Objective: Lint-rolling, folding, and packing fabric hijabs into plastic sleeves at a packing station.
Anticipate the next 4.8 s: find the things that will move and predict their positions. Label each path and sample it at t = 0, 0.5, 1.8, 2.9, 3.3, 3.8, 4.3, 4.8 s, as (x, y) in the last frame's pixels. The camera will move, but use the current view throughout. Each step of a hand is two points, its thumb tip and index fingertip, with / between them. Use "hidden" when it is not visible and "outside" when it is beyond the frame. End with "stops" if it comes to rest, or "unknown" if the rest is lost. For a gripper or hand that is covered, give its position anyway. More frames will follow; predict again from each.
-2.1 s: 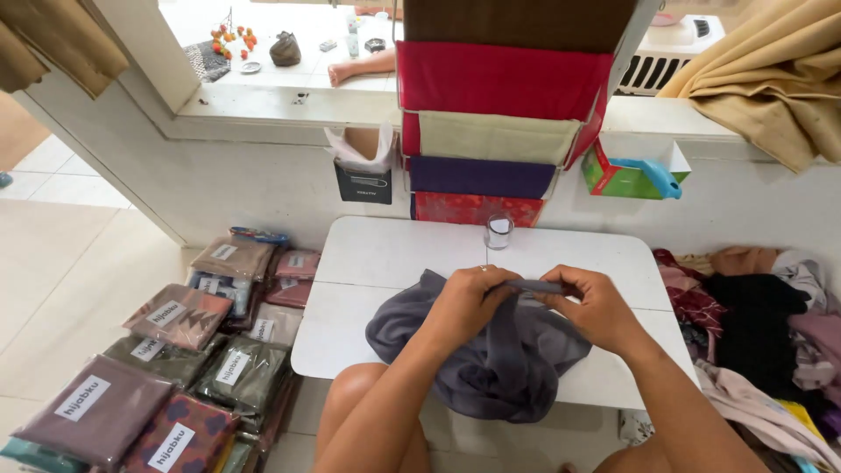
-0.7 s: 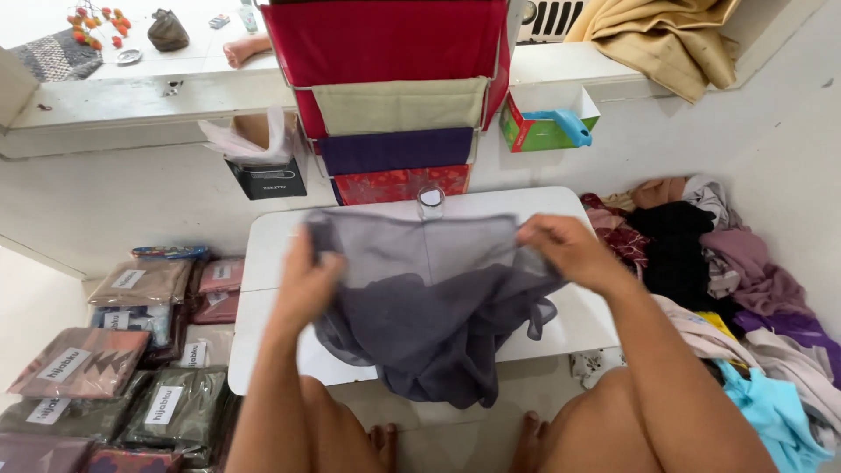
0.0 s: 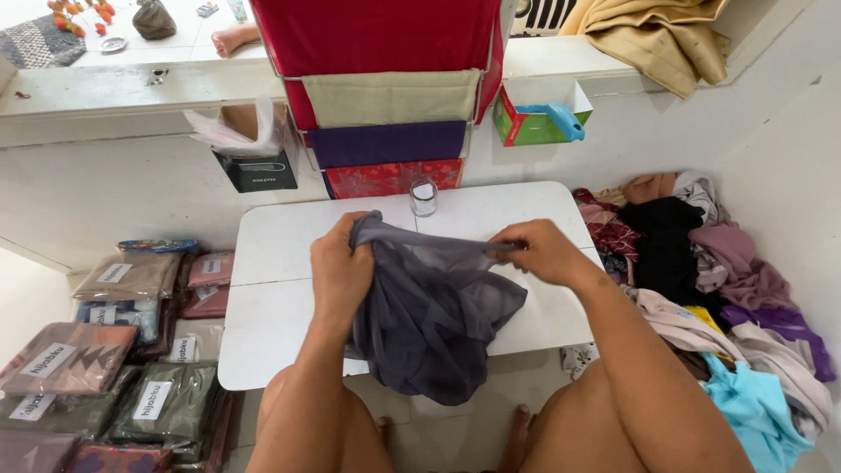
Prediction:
sheer gray-purple hijab: (431, 309) (448, 287) (446, 308) (478, 308) (471, 293) (474, 292) (457, 280) (450, 326)
left hand: (363, 240)/(379, 217) (338, 264)/(326, 237) (353, 277)/(344, 278) (341, 308)/(333, 319) (314, 257)/(323, 268) (287, 217)/(306, 250) (283, 216)/(296, 249) (418, 247)/(413, 240)
right hand: (499, 258)/(488, 250) (724, 181)/(713, 174) (551, 237)/(538, 233) (634, 207)/(615, 210) (632, 190)/(620, 194) (612, 194)/(597, 197) (579, 178)/(590, 175) (433, 274)/(419, 245)

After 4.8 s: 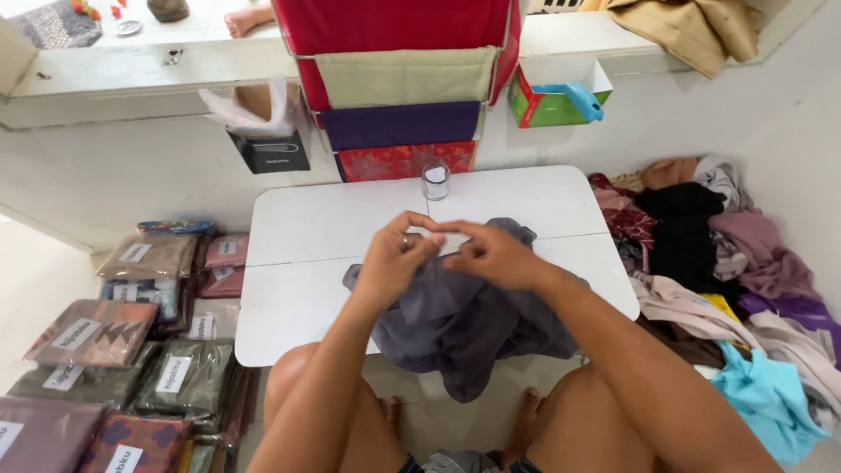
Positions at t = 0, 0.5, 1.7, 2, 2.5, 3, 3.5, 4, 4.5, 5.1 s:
sheer gray-purple hijab: (467, 318) (472, 318) (463, 328) (460, 326) (466, 327) (464, 327) (464, 328) (478, 321) (490, 319) (494, 279)
left hand: (438, 238)/(434, 230) (456, 253)/(451, 256) (464, 245)/(470, 254) (450, 235)/(456, 240) (448, 233)/(455, 238) (419, 219)/(457, 241) (417, 216)/(465, 244) (471, 263)/(470, 226) (489, 277)/(479, 280) (359, 226)/(336, 249)
right hand: (452, 265)/(438, 235) (466, 250)/(463, 251) (456, 278)/(472, 255) (444, 271)/(474, 242) (468, 242)/(472, 240) (460, 244)/(454, 239) (452, 253)/(461, 243) (500, 240)/(500, 243) (588, 217)/(614, 188) (740, 173)/(786, 168)

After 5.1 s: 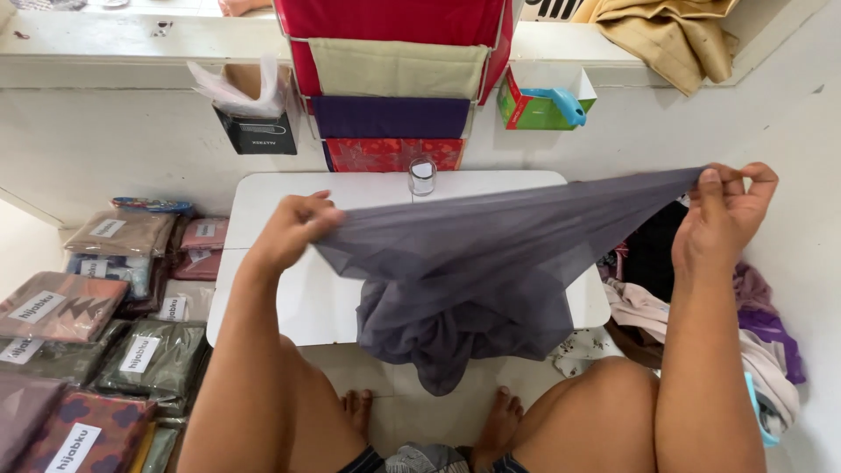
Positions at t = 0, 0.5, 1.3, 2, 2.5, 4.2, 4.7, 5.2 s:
sheer gray-purple hijab: (470, 269) (449, 248) (438, 297) (427, 288) (422, 292) (330, 253) (377, 288) (337, 308)
left hand: (337, 213)/(313, 235) (249, 116)/(218, 131) (453, 224)/(447, 206) (437, 204)/(435, 202) (399, 178)/(402, 171) outside unknown
right hand: (705, 174)/(746, 171) (673, 171)/(716, 160) (449, 210)/(467, 184) (440, 230)/(464, 173) (429, 239)/(428, 237) (510, 280)/(495, 258) (685, 295)/(663, 275) (627, 331)/(625, 339)

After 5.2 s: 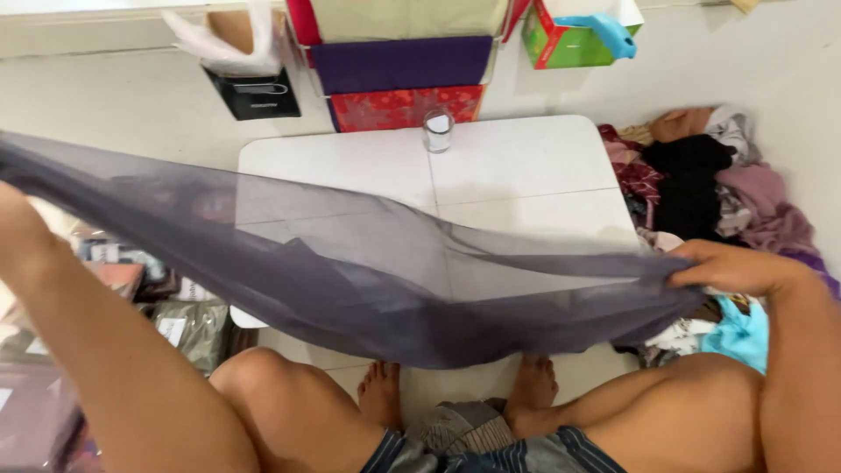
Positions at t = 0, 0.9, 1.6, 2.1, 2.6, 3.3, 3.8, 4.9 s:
sheer gray-purple hijab: (368, 282) (406, 323) (400, 309) (415, 302) (417, 296) (395, 289) (353, 270) (373, 263)
left hand: outside/(3, 137) (393, 201)/(416, 186) (364, 159)/(381, 139) (353, 153)/(369, 132) (355, 159)/(376, 137) (257, 81)/(265, 73) (58, 72)/(74, 66) (2, 160)/(39, 143)
right hand: (675, 291)/(672, 299) (414, 264)/(407, 259) (417, 246)/(407, 243) (437, 218)/(431, 219) (457, 201)/(449, 216) (424, 252)/(425, 255) (461, 252)/(451, 245) (501, 249)/(493, 248)

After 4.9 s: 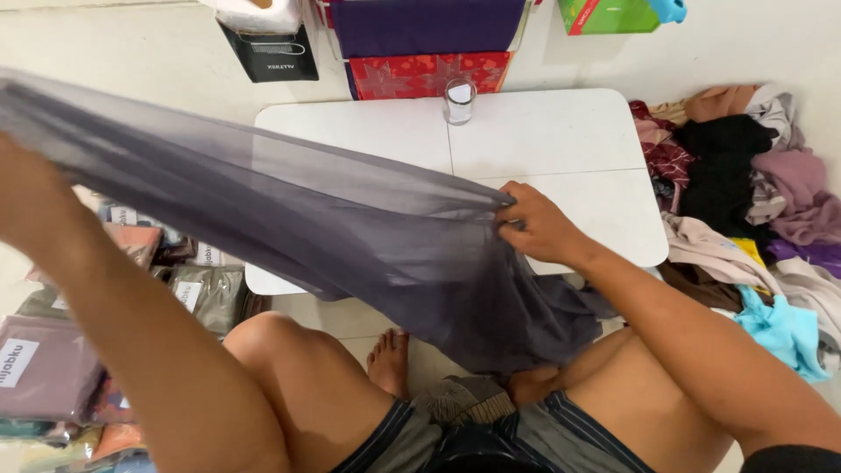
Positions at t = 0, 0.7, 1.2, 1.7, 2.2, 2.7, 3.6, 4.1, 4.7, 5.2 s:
sheer gray-purple hijab: (374, 243) (377, 248) (409, 222) (464, 244) (449, 238) (419, 205) (420, 220) (418, 226) (417, 223) (436, 215)
right hand: (505, 230)/(497, 228) (548, 253)/(531, 226) (641, 168)/(637, 157) (538, 153)/(540, 149) (510, 208)/(505, 190) (559, 186)/(555, 165) (591, 198)/(587, 189) (581, 230)/(588, 218) (560, 238)/(559, 235) (559, 189)/(548, 205)

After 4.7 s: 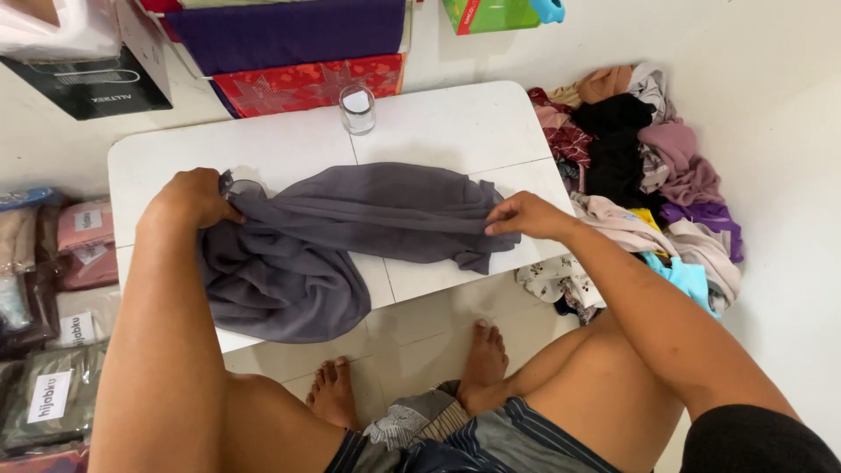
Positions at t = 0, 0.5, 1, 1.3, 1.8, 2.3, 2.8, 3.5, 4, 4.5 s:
sheer gray-purple hijab: (342, 236) (356, 231) (319, 246) (316, 243) (316, 245) (317, 244) (315, 246) (316, 245) (316, 243) (354, 253)
left hand: (235, 226)/(219, 202) (344, 190)/(303, 155) (449, 214)/(420, 184) (452, 221)/(423, 191) (448, 218)/(417, 179) (449, 209)/(430, 186) (437, 198)/(420, 187) (443, 200)/(425, 186) (439, 190)/(415, 175) (372, 168)/(370, 153)
right hand: (491, 233)/(489, 229) (482, 186)/(473, 203) (469, 187)/(464, 181) (477, 173)/(480, 168) (478, 156)/(477, 156) (473, 158)/(463, 165) (473, 158)/(474, 156) (458, 172)/(460, 161) (448, 207)/(443, 187) (466, 166)/(461, 166)

